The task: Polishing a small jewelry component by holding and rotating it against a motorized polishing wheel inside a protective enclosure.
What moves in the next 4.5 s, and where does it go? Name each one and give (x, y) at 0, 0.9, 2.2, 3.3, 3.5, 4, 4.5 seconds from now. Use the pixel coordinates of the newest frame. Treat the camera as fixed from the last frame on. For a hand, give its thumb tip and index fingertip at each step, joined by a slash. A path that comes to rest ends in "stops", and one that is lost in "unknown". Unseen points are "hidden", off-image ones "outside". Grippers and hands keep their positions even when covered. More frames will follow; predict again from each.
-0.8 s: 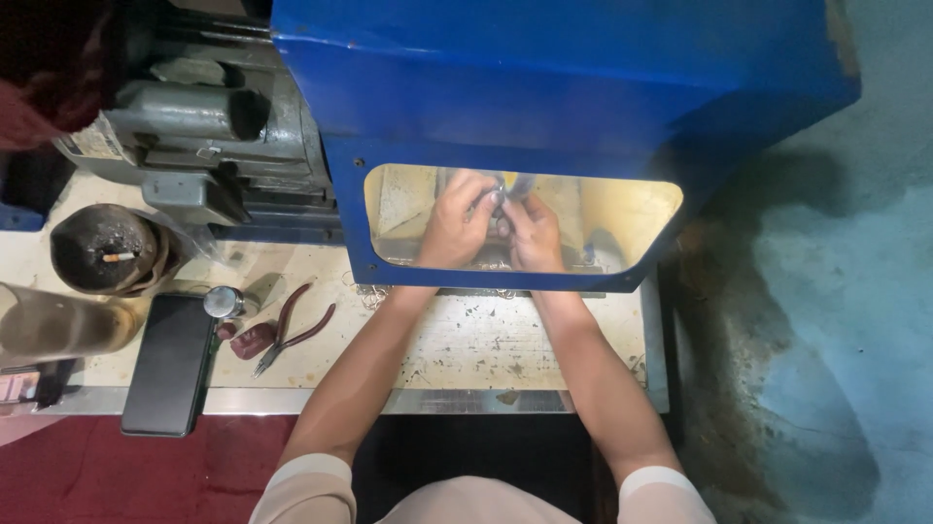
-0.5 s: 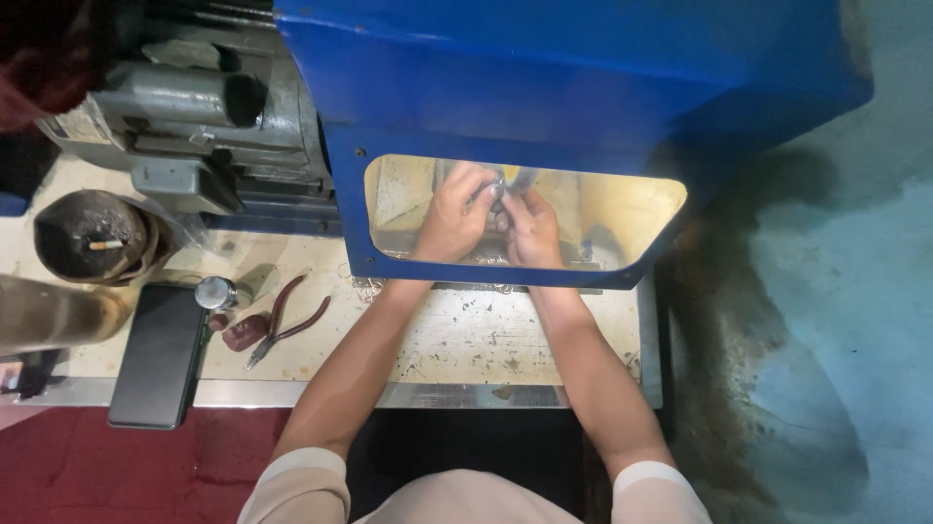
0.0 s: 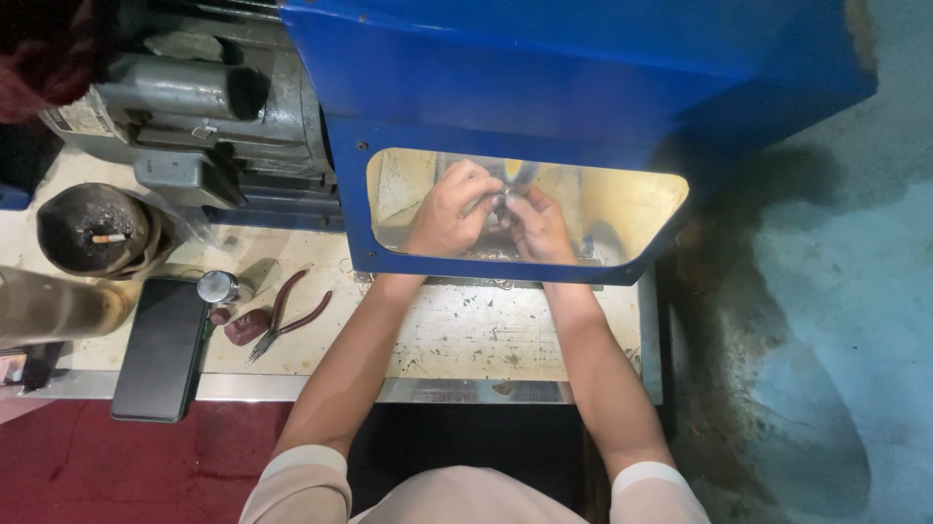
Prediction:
small silver jewelry piece: (506, 194) hidden (480, 177) (504, 186) (505, 184) (499, 188) (513, 198)
left hand: (497, 196)/(505, 193) (437, 155)/(435, 148) (487, 172)/(485, 155) (506, 182)/(509, 175) (507, 183)/(509, 178) (496, 187)/(496, 175) (508, 198)/(513, 186)
right hand: (502, 198)/(501, 194) (518, 173)/(537, 163) (487, 214)/(505, 186) (515, 187)/(513, 199) (515, 185)/(515, 197) (501, 189)/(501, 195) (515, 198)/(512, 196)

